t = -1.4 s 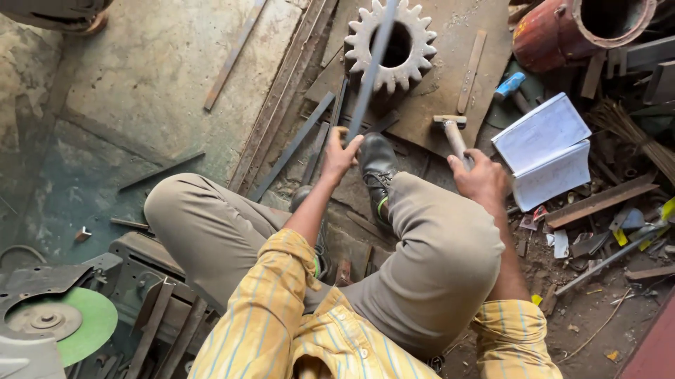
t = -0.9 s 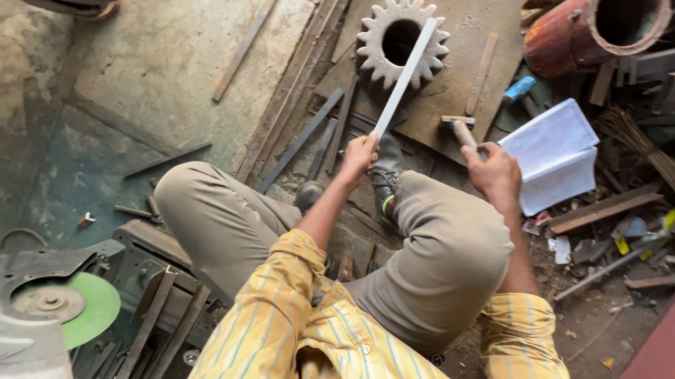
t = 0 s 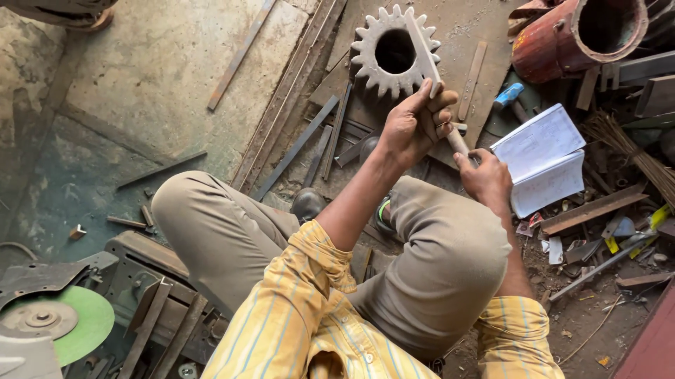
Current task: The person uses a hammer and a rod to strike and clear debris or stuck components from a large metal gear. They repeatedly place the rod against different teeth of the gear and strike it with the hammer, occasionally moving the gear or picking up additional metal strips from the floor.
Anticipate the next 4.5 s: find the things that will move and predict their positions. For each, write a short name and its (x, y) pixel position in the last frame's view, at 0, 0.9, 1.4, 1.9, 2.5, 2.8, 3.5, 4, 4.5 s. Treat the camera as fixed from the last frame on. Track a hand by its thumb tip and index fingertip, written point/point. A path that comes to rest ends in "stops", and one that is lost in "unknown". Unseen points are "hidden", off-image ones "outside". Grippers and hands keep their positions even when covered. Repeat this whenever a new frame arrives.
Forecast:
long flat grey metal strip: (423, 53) (408, 87) (408, 66) (400, 82) (397, 86) (393, 93) (422, 62) (423, 54) (399, 86)
steel-headed hammer: (459, 145) (447, 171) (498, 91) (490, 53) (530, 31) (442, 62) (441, 95) (440, 103) (436, 110)
left hand: (423, 83)/(440, 88) (383, 140)/(385, 147) (379, 118)/(377, 135) (371, 134)/(370, 153) (366, 141)/(365, 161) (366, 147)/(364, 166) (419, 89)/(442, 98) (424, 76)/(474, 66) (381, 147)/(390, 154)
right hand: (458, 155)/(472, 154) (445, 183)/(447, 186) (475, 156)/(471, 148) (471, 114)/(467, 117) (516, 72)/(502, 75) (452, 99)/(454, 109) (437, 143)/(429, 150) (435, 148)/(430, 154) (437, 146)/(427, 156)

